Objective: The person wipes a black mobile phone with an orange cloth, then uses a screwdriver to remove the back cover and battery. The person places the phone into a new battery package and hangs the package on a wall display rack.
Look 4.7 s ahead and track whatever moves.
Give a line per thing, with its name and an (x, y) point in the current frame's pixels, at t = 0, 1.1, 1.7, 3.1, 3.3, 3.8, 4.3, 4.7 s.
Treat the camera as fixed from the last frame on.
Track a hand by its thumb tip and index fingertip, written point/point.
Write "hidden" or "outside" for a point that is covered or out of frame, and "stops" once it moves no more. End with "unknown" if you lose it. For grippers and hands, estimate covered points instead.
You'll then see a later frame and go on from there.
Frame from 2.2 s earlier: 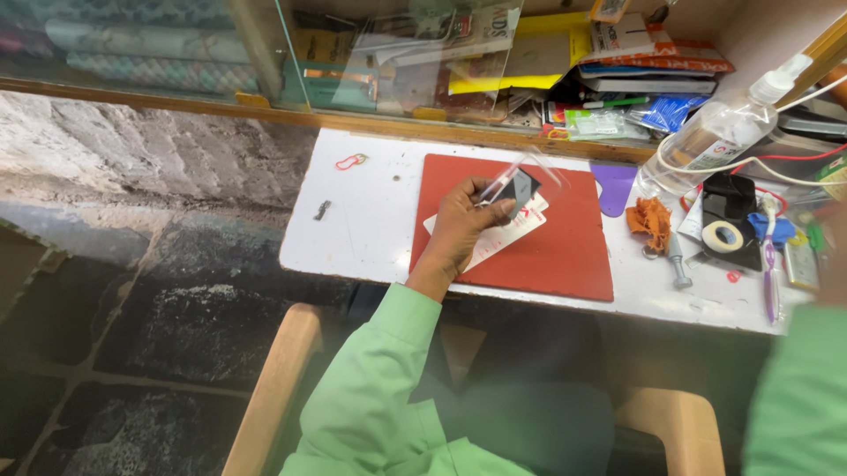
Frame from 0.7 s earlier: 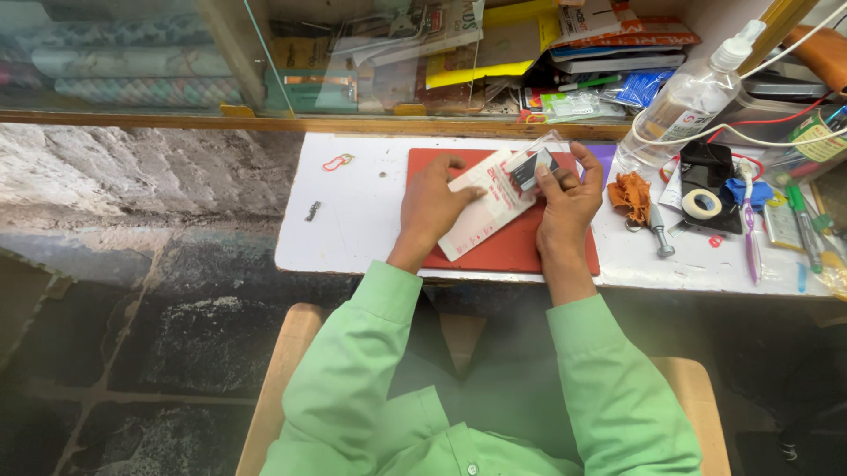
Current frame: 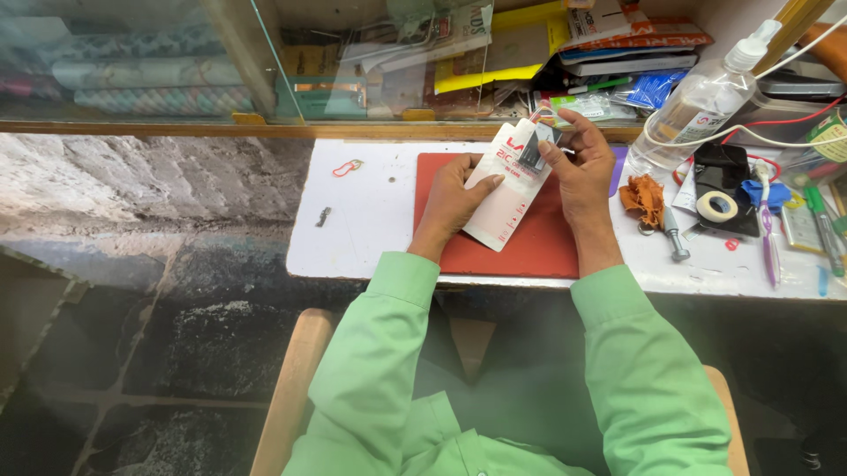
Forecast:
white LAVA battery package card: (507, 185) (504, 182) (504, 176) (495, 164) (510, 164) (497, 182) (502, 188) (502, 188)
clear plastic blister with black battery: (533, 153) (517, 169) (506, 179) (493, 195) (508, 190) (496, 198) stops
red rubber band: (347, 168) (347, 168) (347, 168) (347, 168) (347, 168) (357, 163) (367, 159) (471, 158)
left hand: (499, 177)/(494, 165) (493, 164)/(490, 164) (484, 169)/(488, 160) (483, 160)/(479, 153) (482, 160)/(476, 152) (382, 162)/(361, 150) (361, 160)/(364, 161) (467, 157)/(468, 161)
right hand: (539, 146)/(559, 110) (516, 159)/(530, 127) (513, 169)/(522, 130) (512, 177)/(511, 149) (525, 167)/(528, 142) (512, 177)/(518, 155) (516, 168)/(528, 154) (551, 144)/(553, 127)

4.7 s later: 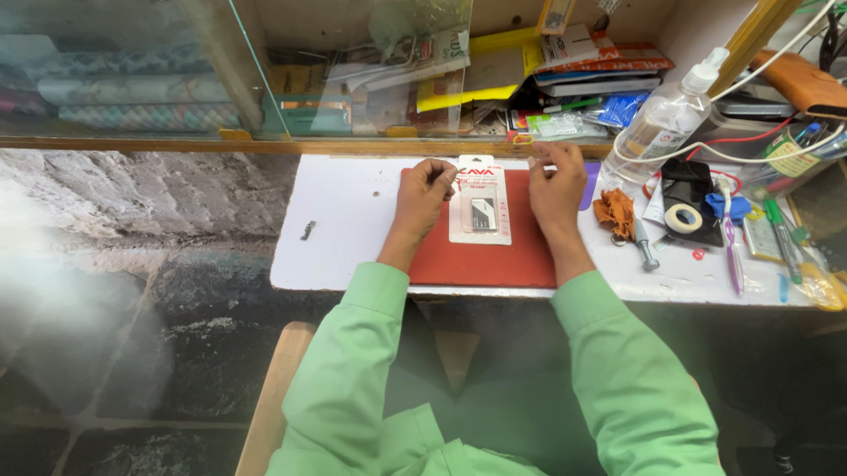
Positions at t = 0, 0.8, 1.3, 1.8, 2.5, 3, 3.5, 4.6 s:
red rubber band: (457, 172) (454, 169) (466, 168) (514, 140) (518, 145) (517, 144) (524, 139) (551, 107)
small red rubber band: hidden hidden (502, 152) (512, 154) (434, 153) stops
left hand: (452, 172)/(453, 175) (452, 168)/(452, 170) (463, 161)/(465, 162) (512, 133)/(510, 134) (512, 143)/(517, 138) (511, 141)/(508, 137) (519, 145)/(525, 136) (504, 96)/(519, 77)
right hand: (532, 159)/(533, 143) (523, 137)/(519, 139) (507, 151)/(505, 144) (516, 147)/(513, 137) (519, 147)/(521, 133) (521, 149)/(519, 137) (529, 141)/(527, 134) (558, 117)/(564, 113)

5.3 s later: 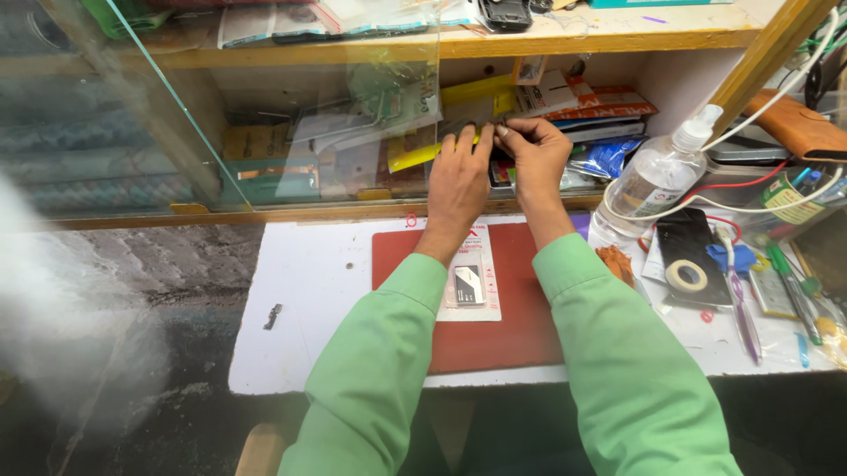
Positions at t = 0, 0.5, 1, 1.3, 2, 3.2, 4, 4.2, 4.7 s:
small red rubber band: (410, 219) (410, 219) (410, 219) (410, 219) (410, 219) (410, 219) (411, 214) (411, 212) (442, 231)
left hand: (479, 159)/(487, 124) (477, 162)/(484, 124) (475, 163)/(487, 124) (478, 162)/(487, 124) (479, 158)/(491, 145) (374, 310)/(372, 299) (412, 219)/(407, 222) (423, 216)/(414, 220) (449, 231)/(449, 229)
right hand: (504, 127)/(508, 123) (492, 132)/(493, 122) (512, 133)/(514, 122) (505, 152)/(496, 130) (570, 133)/(575, 115) (510, 256)/(515, 235) (498, 293)/(500, 281) (499, 278)/(500, 267) (450, 246)/(447, 234)

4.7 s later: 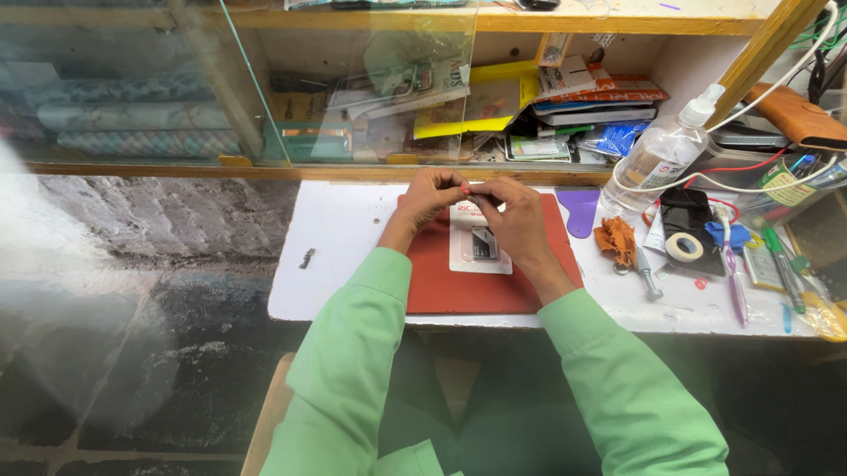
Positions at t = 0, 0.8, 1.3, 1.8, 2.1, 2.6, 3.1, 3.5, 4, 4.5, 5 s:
small red rubber band: (464, 188) (476, 190) (526, 118) (522, 113) hidden hidden hidden hidden hidden hidden hidden
left hand: (469, 192)/(468, 191) (476, 191)/(477, 197) (463, 171)/(466, 175) (464, 172)/(464, 177) (464, 171)/(465, 177) (464, 171)/(465, 178) (464, 170)/(464, 177) (463, 170)/(463, 176) (461, 170)/(461, 176) (481, 204)/(458, 188) (479, 204)/(460, 204)
right hand: (472, 198)/(470, 186) (483, 191)/(484, 187) (532, 120)/(533, 124) (528, 117)/(529, 116) (525, 115)/(525, 114) (518, 112)/(519, 108) (518, 108)/(520, 105) (515, 112)/(509, 114) (546, 140)/(544, 125) (501, 268)/(514, 245) (490, 281)/(502, 266)

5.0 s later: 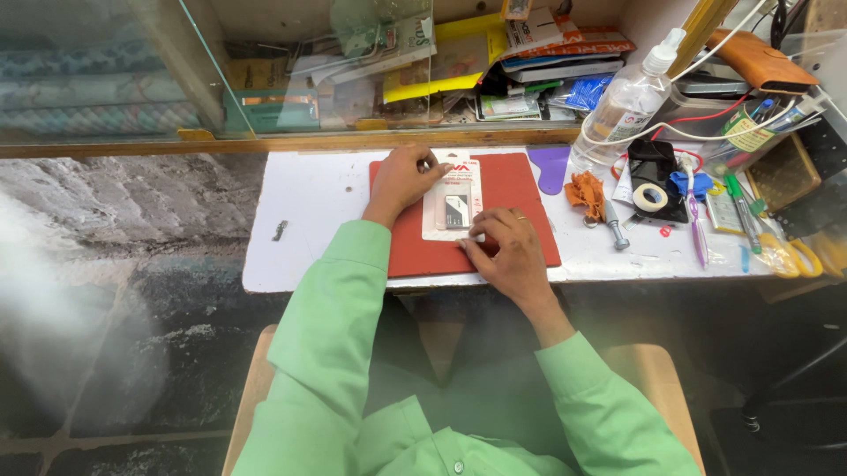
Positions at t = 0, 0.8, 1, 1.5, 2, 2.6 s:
white LAVA battery package card: (451, 197) (444, 204) (444, 204) (444, 204) (408, 226) (306, 261)
clear plastic blister with black battery: (457, 210) (449, 219) (449, 219) (449, 219) (417, 241) (316, 287)
left hand: (449, 168)/(431, 169) (407, 273)/(378, 217) (406, 269)/(378, 215) (403, 255)/(378, 220) (384, 248)/(375, 233) (313, 274)/(293, 225)
right hand: (462, 244)/(474, 228) (455, 244)/(464, 210) (451, 241)/(461, 201) (444, 262)/(450, 215) (422, 278)/(423, 220) (396, 310)/(397, 243)

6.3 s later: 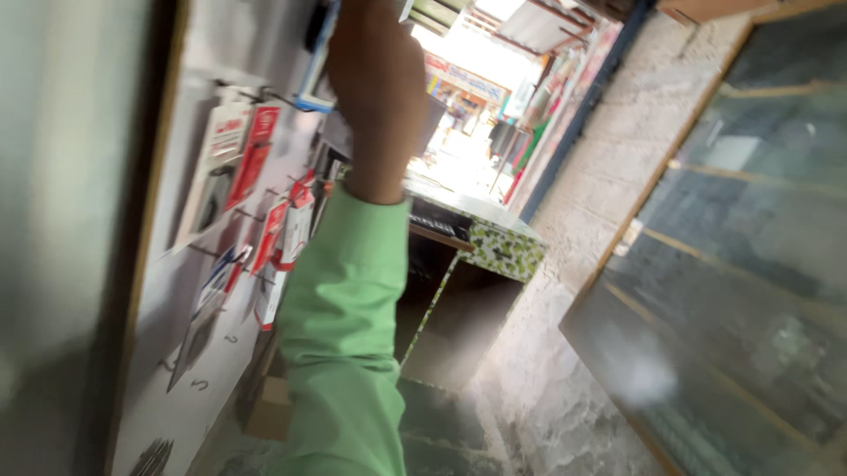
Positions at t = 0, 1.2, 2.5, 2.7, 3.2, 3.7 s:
small dark metal piece: hidden (735, 460) (735, 460) outside outside outside
left hand: (391, 26)/outside (652, 437)/(650, 424) outside outside outside outside
right hand: (734, 442)/(742, 417) outside outside outside outside outside

